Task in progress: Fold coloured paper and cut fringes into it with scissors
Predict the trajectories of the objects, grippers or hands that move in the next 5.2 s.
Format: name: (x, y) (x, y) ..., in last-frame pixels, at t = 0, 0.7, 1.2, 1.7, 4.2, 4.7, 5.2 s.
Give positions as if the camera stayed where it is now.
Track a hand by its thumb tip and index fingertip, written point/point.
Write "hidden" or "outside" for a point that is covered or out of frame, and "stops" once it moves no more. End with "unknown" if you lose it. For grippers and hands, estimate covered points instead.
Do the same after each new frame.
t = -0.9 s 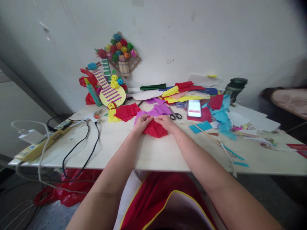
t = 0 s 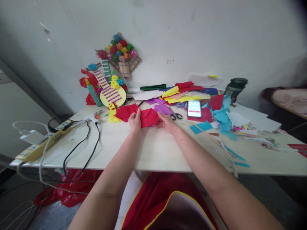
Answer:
red crepe paper sheet: (149, 118) (152, 122) (153, 124) (153, 123) (151, 128) stops
left hand: (140, 110)/(137, 118) (148, 115)/(147, 117) (151, 118)/(147, 122) (148, 120)/(147, 119) (150, 117)/(146, 122) (151, 116)/(145, 122) (152, 116)/(148, 121)
right hand: (156, 113)/(154, 117) (155, 122)/(158, 124) (156, 117)/(157, 119) (156, 118)/(156, 119) (155, 122)/(154, 122) (154, 122)/(153, 122) unknown

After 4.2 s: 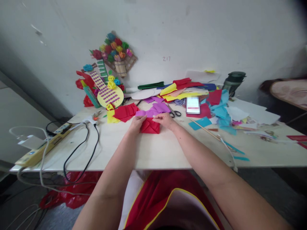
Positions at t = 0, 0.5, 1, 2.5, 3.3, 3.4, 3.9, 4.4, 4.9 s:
red crepe paper sheet: (150, 127) (150, 127) (152, 126) (150, 120) (148, 118) (148, 118) (148, 118) stops
left hand: (148, 116)/(145, 121) (149, 115)/(143, 122) (151, 114)/(146, 120) (143, 110)/(142, 117) (139, 110)/(140, 116) (139, 110)/(140, 115) (141, 110)/(141, 114) (142, 110)/(140, 118) (143, 110)/(142, 118)

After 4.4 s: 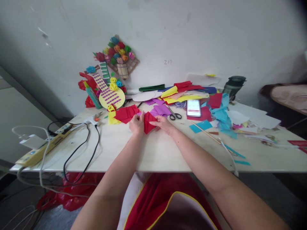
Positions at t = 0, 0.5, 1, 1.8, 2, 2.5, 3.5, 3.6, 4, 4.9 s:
left hand: (143, 112)/(141, 120) (145, 112)/(143, 120) (151, 117)/(144, 122) (151, 117)/(143, 124) (151, 117)/(143, 124) (151, 117)/(144, 124) (152, 122)/(150, 113) (151, 123)/(150, 113) (151, 123)/(152, 118) (151, 123)/(149, 121)

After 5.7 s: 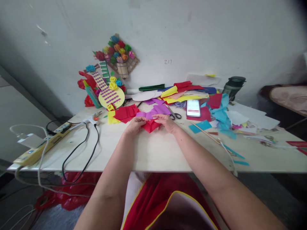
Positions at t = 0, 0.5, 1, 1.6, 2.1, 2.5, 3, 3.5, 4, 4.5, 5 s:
left hand: (148, 123)/(147, 120) (148, 123)/(148, 120) (148, 123)/(149, 121) (149, 125)/(150, 118) (150, 125)/(151, 119) (145, 117)/(149, 118) (148, 121)/(149, 122) (151, 121)/(147, 126) (152, 122)/(148, 127) (151, 121)/(148, 125) (151, 118)/(149, 122)
right hand: (155, 121)/(152, 117) (156, 121)/(152, 119) (158, 121)/(154, 121) (154, 117)/(156, 122) (153, 120)/(157, 123) (153, 121)/(156, 124) (154, 121)/(158, 124) (152, 122)/(155, 124) (152, 120)/(154, 124) (153, 119)/(156, 123) (155, 117)/(156, 120)

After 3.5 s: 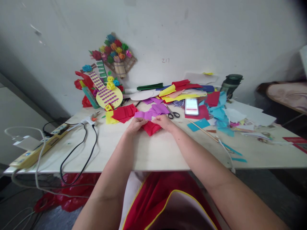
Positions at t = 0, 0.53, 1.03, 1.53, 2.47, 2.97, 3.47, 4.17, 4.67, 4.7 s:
red crepe paper sheet: (151, 128) (151, 129) (151, 127) (150, 122) (152, 124) (153, 124) (150, 118) (152, 122) stops
left hand: (149, 121)/(146, 125) (150, 122)/(146, 126) (149, 121)/(147, 125) (149, 117)/(147, 122) (151, 119)/(149, 123) (152, 120)/(149, 124) (148, 115)/(146, 120) (148, 116)/(148, 117) (152, 122)/(150, 122) (152, 122)/(150, 122)
right hand: (151, 121)/(153, 123) (150, 120)/(152, 124) (151, 119)/(154, 122) (153, 117)/(154, 119) (154, 114)/(157, 119) (154, 117)/(160, 121) (156, 111)/(153, 118) (151, 124)/(153, 125) (152, 122)/(155, 121) (153, 121)/(155, 121)

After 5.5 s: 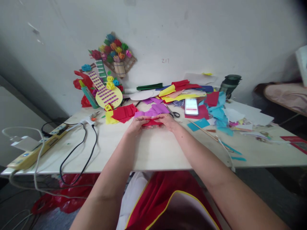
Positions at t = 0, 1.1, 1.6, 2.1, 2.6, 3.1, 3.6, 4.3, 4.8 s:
red crepe paper sheet: (153, 123) (153, 123) (154, 123) (154, 123) (154, 120) (155, 115) (154, 116) (156, 119) (158, 121)
left hand: (150, 121)/(150, 118) (150, 121)/(151, 119) (151, 122)/(151, 118) (149, 122)/(150, 118) (147, 113)/(147, 116) (155, 116)/(149, 116) (154, 116)/(150, 118) (156, 120)/(152, 120) (158, 121)/(153, 122)
right hand: (154, 120)/(152, 118) (158, 116)/(156, 120) (155, 118)/(155, 120) (153, 120)/(155, 121) (153, 118)/(155, 119) (155, 114)/(156, 114) (154, 114)/(155, 115) (155, 113)/(156, 115) (157, 113)/(157, 115)

